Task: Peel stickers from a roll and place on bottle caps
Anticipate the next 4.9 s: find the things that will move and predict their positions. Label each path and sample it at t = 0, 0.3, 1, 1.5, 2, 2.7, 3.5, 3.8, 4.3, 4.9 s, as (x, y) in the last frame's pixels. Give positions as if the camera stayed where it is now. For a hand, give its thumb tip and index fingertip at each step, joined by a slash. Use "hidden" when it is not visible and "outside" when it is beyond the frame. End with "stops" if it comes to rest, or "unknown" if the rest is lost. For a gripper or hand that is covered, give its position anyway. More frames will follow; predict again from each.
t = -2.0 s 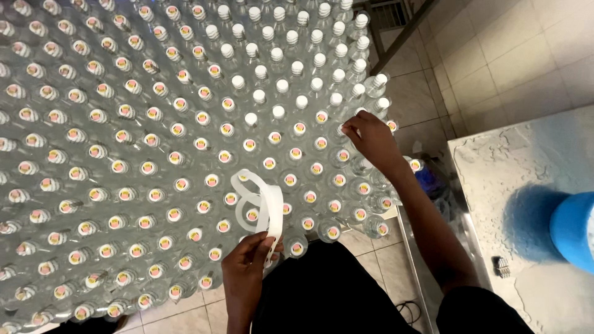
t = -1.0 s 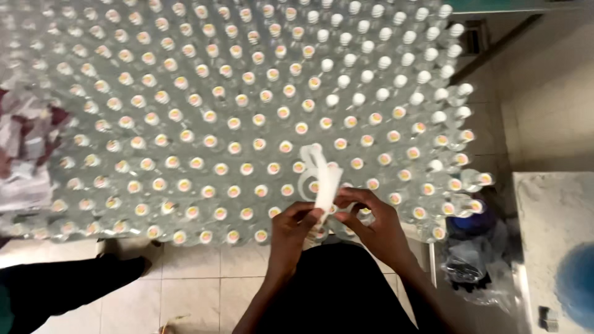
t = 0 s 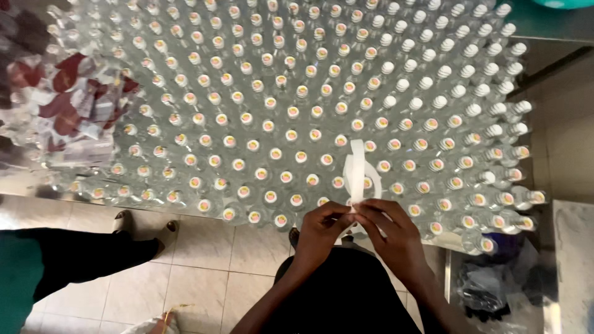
white sticker backing strip: (358, 181) (351, 182) (367, 180) (385, 176) (386, 172) (388, 170) (380, 178) (376, 175) (379, 175) (386, 177)
round pink and yellow sticker: hidden hidden (383, 210) (503, 150) (502, 126) (500, 130) (490, 131) stops
round pink and yellow sticker: hidden hidden hidden hidden hidden hidden hidden hidden (374, 203) (393, 205)
left hand: (353, 216)/(352, 214) (359, 218)/(356, 215) (379, 219)/(378, 215) (381, 207)/(380, 205) (389, 201)/(387, 200) (391, 201)/(390, 200) (380, 208)/(378, 202) (368, 205)/(371, 204) (374, 209)/(378, 205) (384, 208)/(388, 208)
right hand: (360, 218)/(356, 207) (363, 219)/(359, 215) (391, 208)/(384, 209) (504, 153)/(505, 152) (504, 125)/(502, 127) (498, 129)/(494, 133) (386, 191)/(389, 176) (384, 196)/(393, 201) (386, 210)/(381, 196) (401, 206)/(397, 209)

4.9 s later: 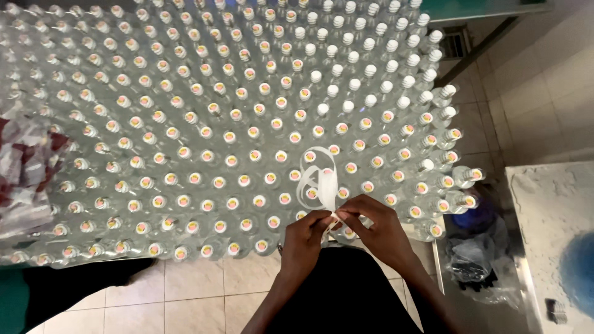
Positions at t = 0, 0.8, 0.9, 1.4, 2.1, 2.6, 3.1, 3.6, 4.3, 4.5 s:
white sticker backing strip: (325, 187) (326, 176) (328, 177) (334, 177) (332, 183) (324, 182) (327, 201) (319, 196) (320, 192) (320, 190)
round pink and yellow sticker: (335, 214) (461, 114) (460, 109) (448, 112) stops
left hand: (329, 218)/(334, 216) (323, 199)/(327, 203) (323, 199)/(328, 202) (331, 197)/(337, 202) (330, 205)/(335, 207) (322, 207)/(327, 209) (328, 235)/(333, 229) (315, 234)/(321, 227) (334, 223)/(340, 222) (336, 220)/(342, 219)
right hand: (341, 214)/(338, 218) (468, 114)/(469, 116) (467, 107)/(466, 109) (448, 112)/(448, 112) (453, 108)/(451, 115) (411, 173)/(397, 164) (336, 213)/(342, 197) (317, 234)/(319, 222) (343, 222)/(338, 216) (348, 215)/(341, 210)

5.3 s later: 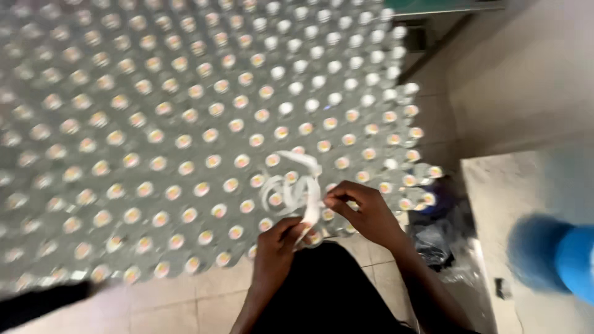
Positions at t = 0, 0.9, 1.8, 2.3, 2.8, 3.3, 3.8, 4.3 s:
white sticker backing strip: (304, 195) (297, 179) (294, 181) (289, 183) (282, 195) (277, 196) (270, 203) (286, 191)
round pink and yellow sticker: (326, 199) (417, 82) (411, 87) stops
round pink and yellow sticker: hidden hidden hidden hidden hidden (269, 236) (281, 240) (351, 157)
left hand: (305, 226)/(309, 225) (292, 205)/(298, 207) (289, 207)/(295, 207) (286, 211)/(285, 205) (284, 231)/(291, 223) (277, 234)/(282, 227) (287, 237)/(293, 232) (285, 230)/(290, 224)
right hand: (327, 201)/(327, 204) (420, 81)/(421, 81) (416, 84)/(416, 91) (379, 166)/(359, 147) (294, 207)/(299, 196) (279, 238)/(279, 230) (295, 237)/(289, 229) (353, 159)/(352, 156)

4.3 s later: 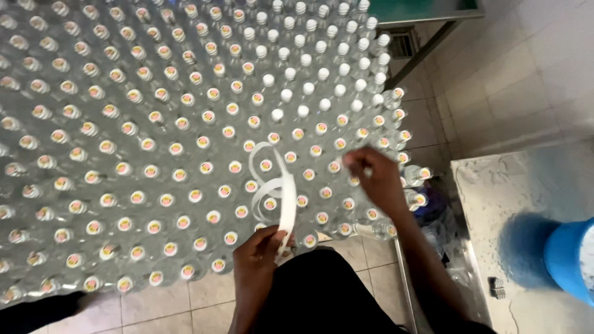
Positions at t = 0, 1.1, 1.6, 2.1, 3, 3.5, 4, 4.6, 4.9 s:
white sticker backing strip: (283, 197) (283, 184) (275, 187) (278, 198) (275, 204) (277, 207) (279, 203) (276, 208) (281, 204)
round pink and yellow sticker: (346, 161) (360, 106) (360, 105) (356, 107) stops
round pink and yellow sticker: hidden hidden hidden hidden (276, 243) (286, 242) (292, 237) (289, 240) (305, 183)
left hand: (282, 235)/(287, 229) (282, 220)/(287, 217) (274, 222)/(278, 219) (281, 231)/(287, 229) (277, 248)/(282, 239) (287, 244)/(289, 238) (290, 240)/(295, 234) (287, 243)/(292, 237) (277, 246)/(282, 241)
right hand: (348, 163)/(346, 160) (359, 106)/(362, 108) (358, 103)/(362, 111) (282, 218)/(278, 189) (280, 247)/(277, 236) (294, 244)/(289, 238) (296, 236)/(292, 236) (295, 234)/(293, 235) (315, 181)/(313, 187)

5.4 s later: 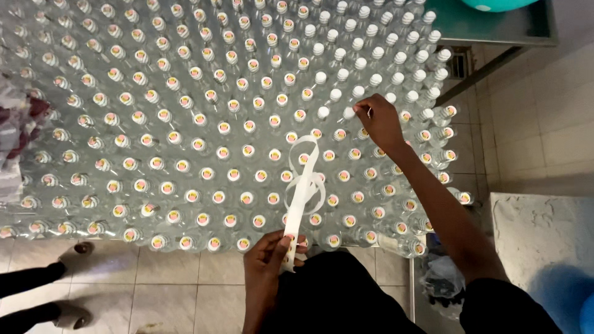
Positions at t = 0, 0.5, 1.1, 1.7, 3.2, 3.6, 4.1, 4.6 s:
round pink and yellow sticker: hidden hidden hidden (294, 224) (327, 206) (379, 102) (377, 104) (371, 110)
left hand: (288, 237)/(295, 232) (290, 230)/(294, 227) (282, 225)/(289, 221) (294, 232)/(302, 219) (307, 225)/(306, 221) (294, 226)/(291, 222) (295, 219)/(293, 217) (292, 218)/(291, 215)
right hand: (356, 108)/(355, 110) (348, 114)/(350, 115) (350, 121)/(350, 124) (305, 229)/(299, 220) (329, 207)/(328, 207) (380, 100)/(381, 102) (379, 106)/(379, 107) (370, 113)/(371, 113)

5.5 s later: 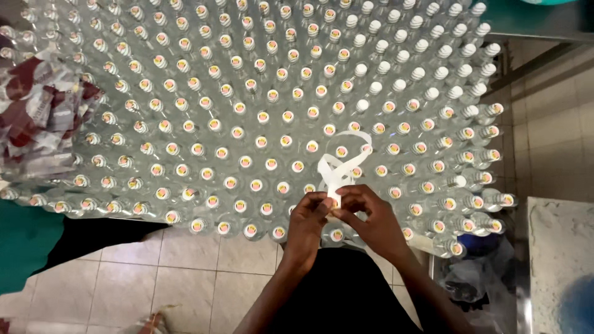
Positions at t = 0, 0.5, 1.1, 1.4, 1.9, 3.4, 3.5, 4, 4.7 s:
round pink and yellow sticker: hidden (339, 202) (348, 208) (353, 211) (371, 157) (363, 103) stops
left hand: (329, 199)/(331, 195) (333, 208)/(334, 204) (346, 211)/(345, 208) (350, 214)/(350, 210) (343, 207)/(342, 204) (323, 208)/(322, 205) (320, 207)/(319, 205) (320, 209)/(321, 205) (330, 214)/(339, 210)
right hand: (333, 213)/(338, 189) (344, 207)/(348, 198) (353, 214)/(348, 206) (358, 211)/(353, 210) (373, 161)/(374, 160) (371, 120)/(367, 108) (374, 122)/(369, 107) (328, 218)/(331, 207) (336, 236)/(340, 227)

